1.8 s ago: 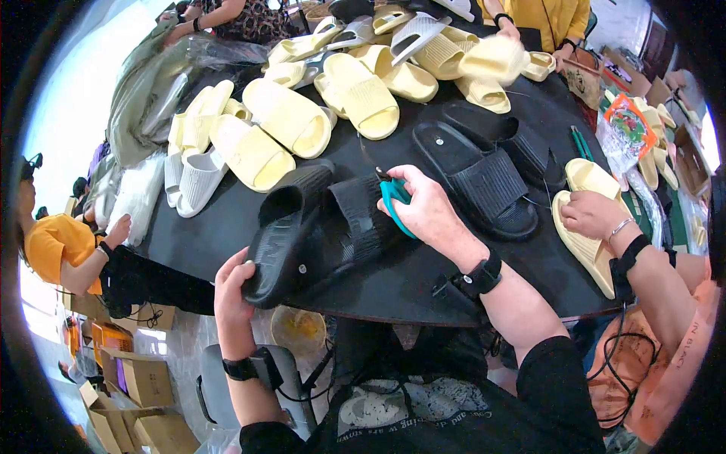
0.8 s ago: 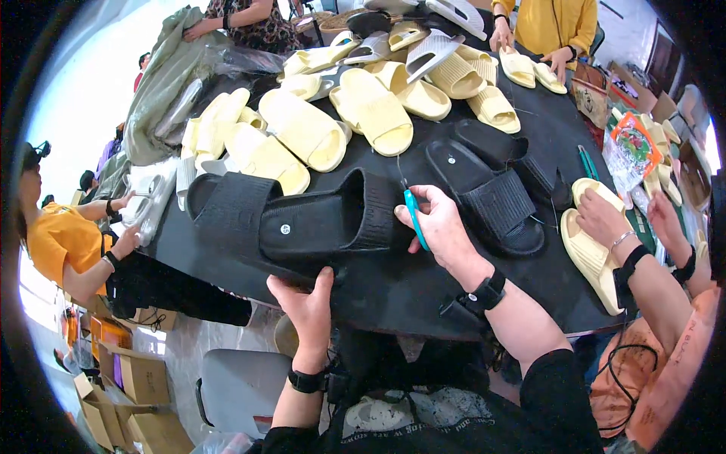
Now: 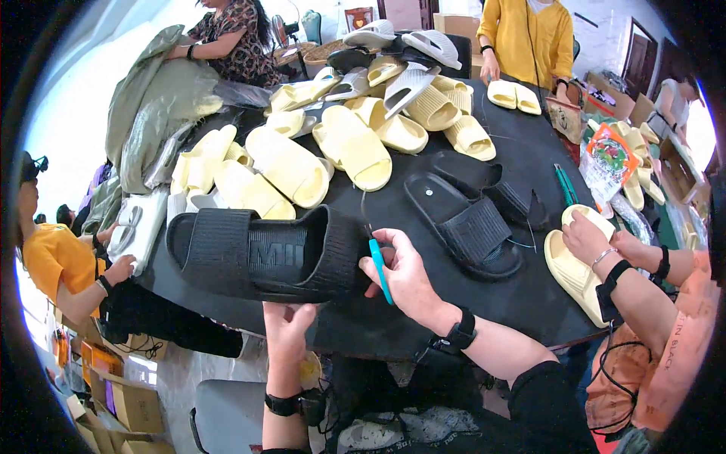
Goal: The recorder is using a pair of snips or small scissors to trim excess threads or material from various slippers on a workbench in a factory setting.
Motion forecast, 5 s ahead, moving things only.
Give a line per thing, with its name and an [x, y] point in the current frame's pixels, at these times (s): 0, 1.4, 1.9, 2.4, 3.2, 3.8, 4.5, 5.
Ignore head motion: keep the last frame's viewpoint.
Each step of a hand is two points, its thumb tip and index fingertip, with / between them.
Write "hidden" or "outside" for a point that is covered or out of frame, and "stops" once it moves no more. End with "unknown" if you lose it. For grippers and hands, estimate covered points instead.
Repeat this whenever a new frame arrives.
teal-handled scissors: [377, 255] [371, 269] [382, 283] [377, 264] [383, 253] [373, 261] [351, 294] [350, 297]
black slide slipper: [233, 250] [412, 155] [479, 166] stops
black slide slipper: [318, 255] [457, 228] [504, 189] stops
yellow ribbed slipper: [253, 191] [253, 191] [253, 191] [253, 191] [328, 259] [321, 293] [292, 287] [298, 293]
yellow ribbed slipper: [287, 166] [287, 166] [287, 166] [287, 166] [290, 214] [260, 271] [227, 272] [234, 279]
left hand: [311, 303]/[286, 270] [398, 177]/[402, 179] [434, 147]/[417, 133] [270, 173]/[259, 164] [302, 221]/[310, 216] [271, 296]/[272, 272] [239, 313]/[229, 284] [248, 317]/[237, 291]
right hand: [362, 260]/[371, 237] [357, 266]/[356, 260] [363, 262]/[364, 267] [365, 264]/[366, 260] [371, 258]/[375, 239] [361, 270]/[365, 249] [351, 307]/[346, 277] [352, 309]/[349, 283]

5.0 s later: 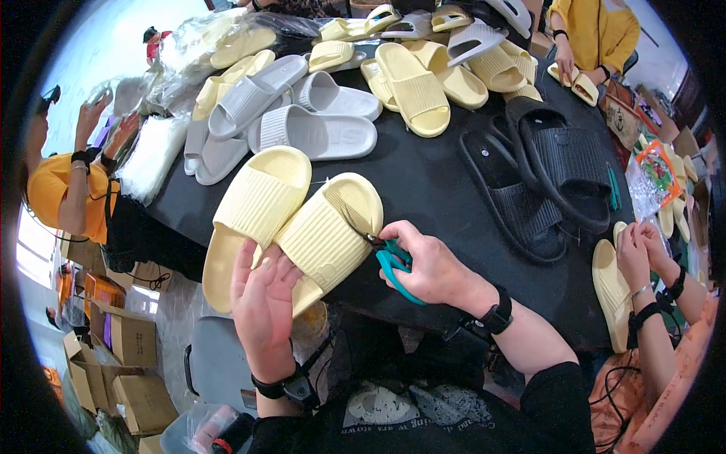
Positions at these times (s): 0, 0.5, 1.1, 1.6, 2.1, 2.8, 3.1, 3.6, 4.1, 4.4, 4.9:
teal-handled scissors: [386, 252] [386, 253] [389, 237] [400, 235] [405, 232] [410, 205] [396, 214] [394, 233] [381, 262] [381, 257] [387, 252]
yellow ribbed slipper: [326, 238] [327, 241] [335, 252] [347, 275] [355, 266] [413, 235] [402, 224] [400, 233] [387, 225] stops
yellow ribbed slipper: [255, 216] [258, 215] [273, 207] [302, 203] [303, 198] [367, 169] [326, 193] [328, 197] [329, 193] [326, 195] [326, 199]
left hand: [265, 262]/[256, 230] [267, 265]/[260, 230] [283, 269]/[277, 237] [312, 281]/[308, 247] [304, 274]/[297, 240] [349, 213]/[353, 194] [349, 242]/[352, 227] [345, 232]/[345, 229] [318, 204]/[318, 203] [323, 205]/[323, 203] [334, 215]/[334, 212]
right hand: [386, 266]/[387, 236] [387, 264]/[387, 237] [395, 253]/[395, 216] [400, 250]/[405, 211] [399, 237]/[408, 204] [403, 215]/[422, 179] [386, 224]/[397, 186] [386, 250]/[377, 216] [377, 280]/[361, 259] [379, 274]/[360, 260] [380, 265]/[365, 256]

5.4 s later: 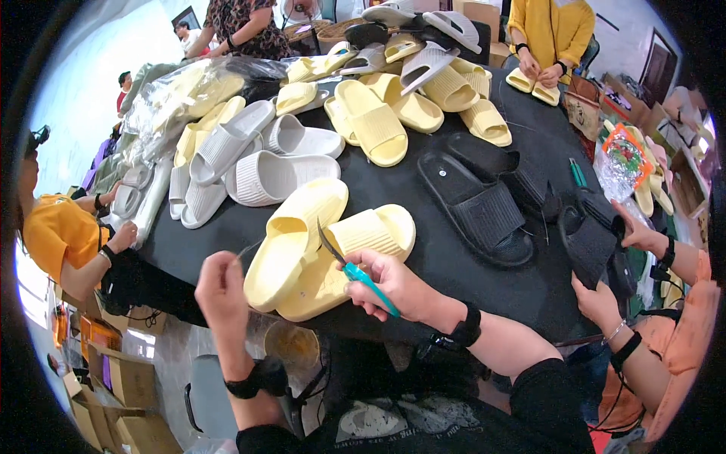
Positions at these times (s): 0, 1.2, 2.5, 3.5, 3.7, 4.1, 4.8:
teal-handled scissors: [355, 274] [398, 220] [392, 231] [407, 214] [403, 218] [395, 225] [396, 220]
yellow ribbed slipper: [349, 255] [349, 259] [348, 263] [327, 235] [332, 234] [330, 237] [330, 229]
yellow ribbed slipper: [295, 242] [291, 246] [290, 257] [213, 241] [226, 238] [237, 237] [240, 232]
left hand: [232, 263]/[233, 261] [271, 280]/[258, 265] [277, 297]/[262, 276] [288, 291]/[265, 275] [314, 284]/[280, 272] [332, 276]/[290, 262] [309, 266]/[290, 249]
right hand: [347, 287]/[337, 273] [394, 227]/[402, 204] [387, 236]/[392, 215] [394, 218]/[404, 200] [390, 221]/[400, 203] [383, 232]/[389, 215] [384, 226]/[392, 205]

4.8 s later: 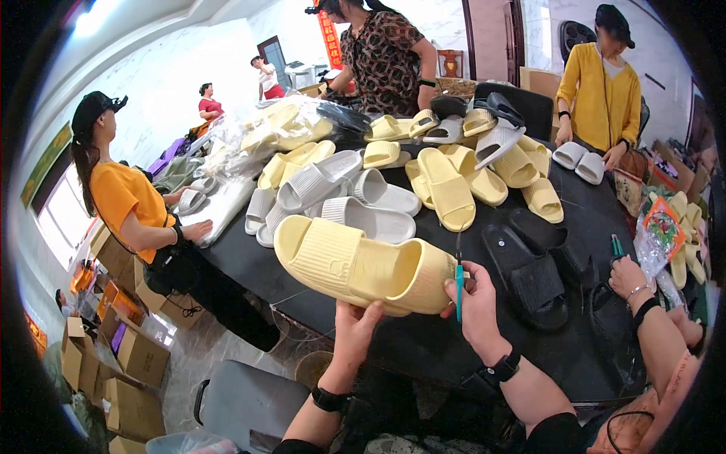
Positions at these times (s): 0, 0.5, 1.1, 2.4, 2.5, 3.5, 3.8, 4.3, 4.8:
teal-handled scissors: [459, 277] [447, 285] [442, 290] [459, 280] [460, 281] [510, 263] [512, 264] [504, 266] [510, 267]
yellow ribbed slipper: [403, 275] [402, 282] [396, 281] [467, 149] [470, 151] [564, 202] [572, 217] [582, 216] [582, 216]
yellow ribbed slipper: [329, 259] [330, 265] [325, 265] [437, 146] [438, 146] [532, 146] [550, 158] [546, 173] [546, 173]
left hand: [379, 302]/[364, 285] [369, 297]/[365, 284] [361, 298]/[359, 283] [421, 158]/[429, 174] [425, 159]/[433, 174] [524, 183]/[513, 182] [544, 185]/[529, 177] [506, 186]/[486, 167] [517, 189]/[511, 177]
right hand: [449, 280]/[458, 264] [435, 291]/[445, 274] [433, 291]/[446, 271] [446, 286]/[456, 268] [447, 286]/[457, 268] [491, 266]/[504, 245] [499, 263]/[508, 245] [492, 266]/[500, 248] [497, 266]/[505, 249]

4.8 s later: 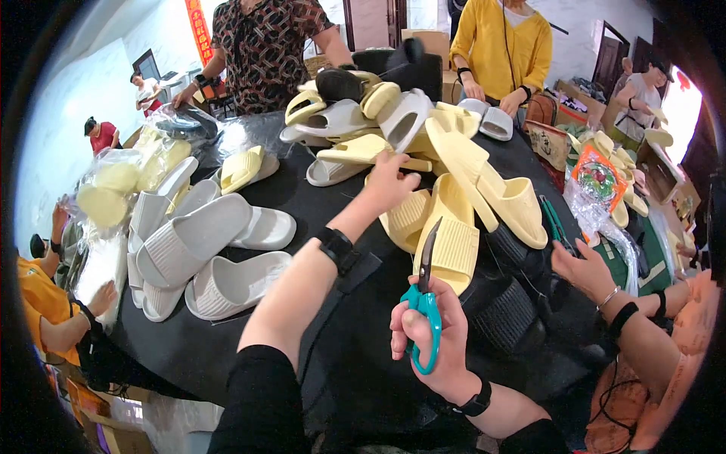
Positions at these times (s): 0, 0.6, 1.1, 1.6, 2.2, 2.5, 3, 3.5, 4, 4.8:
teal-handled scissors: [423, 305] [415, 304] [410, 305] [409, 298] [410, 302] [371, 349] [386, 376] [397, 413] [377, 433] [417, 383]
light gray ribbed slipper: hidden hidden hidden [352, 171] [307, 172] [246, 158] [302, 333] [264, 338] [261, 342] [272, 328]
light gray ribbed slipper: [336, 170] [336, 170] [336, 170] [435, 164] [401, 213] [312, 207] [341, 321] [315, 428] [309, 420] [345, 356]
yellow ribbed slipper: [365, 153] [482, 187] stops
left hand: [414, 174]/[403, 158] [324, 170]/[328, 152] [374, 178]/[371, 167] [414, 182]/[407, 180] [347, 74]/[336, 76] [267, 52]/[255, 58] [279, 280]/[281, 279] [330, 403]/[326, 400] [310, 407]/[306, 406] [319, 390]/[319, 390]
right hand: [405, 312]/[411, 279] [397, 314]/[404, 285] [389, 320]/[397, 286] [391, 311]/[402, 279] [388, 317]/[399, 279] [358, 371]/[355, 323] [380, 403]/[351, 351] [374, 435]/[362, 389] [360, 445]/[355, 405] [402, 395]/[402, 358]

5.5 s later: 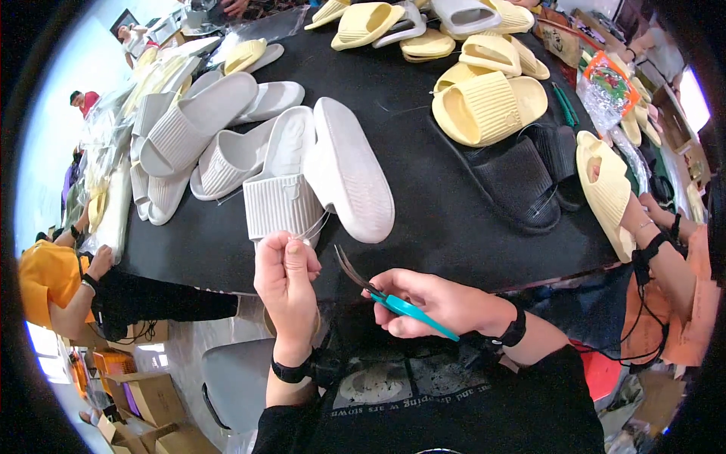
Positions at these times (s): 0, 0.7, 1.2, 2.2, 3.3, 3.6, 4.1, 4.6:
teal-handled scissors: [391, 302] [365, 272] [399, 244] [460, 194] [468, 200] [445, 238] [453, 264] [468, 263]
light gray ribbed slipper: [284, 182] [285, 182] [288, 192] [288, 192] [349, 171] [329, 202] [362, 242] [369, 244]
light gray ribbed slipper: [348, 168] [348, 167] [366, 160] [382, 154] [415, 253] [415, 253] [357, 186] [345, 183]
left hand: [294, 240]/[298, 239] [285, 250]/[293, 252] [210, 307]/[216, 303] [226, 246]/[222, 236] [277, 218]/[279, 207] [269, 225]/[262, 213] [348, 217]/[336, 184] [363, 216]/[359, 208]
right hand: [390, 330]/[365, 291] [352, 288]/[345, 268] [388, 259]/[382, 234] [432, 214]/[458, 166] [449, 205]/[450, 180] [422, 252]/[428, 218] [435, 269]/[438, 238] [450, 268]/[454, 238]

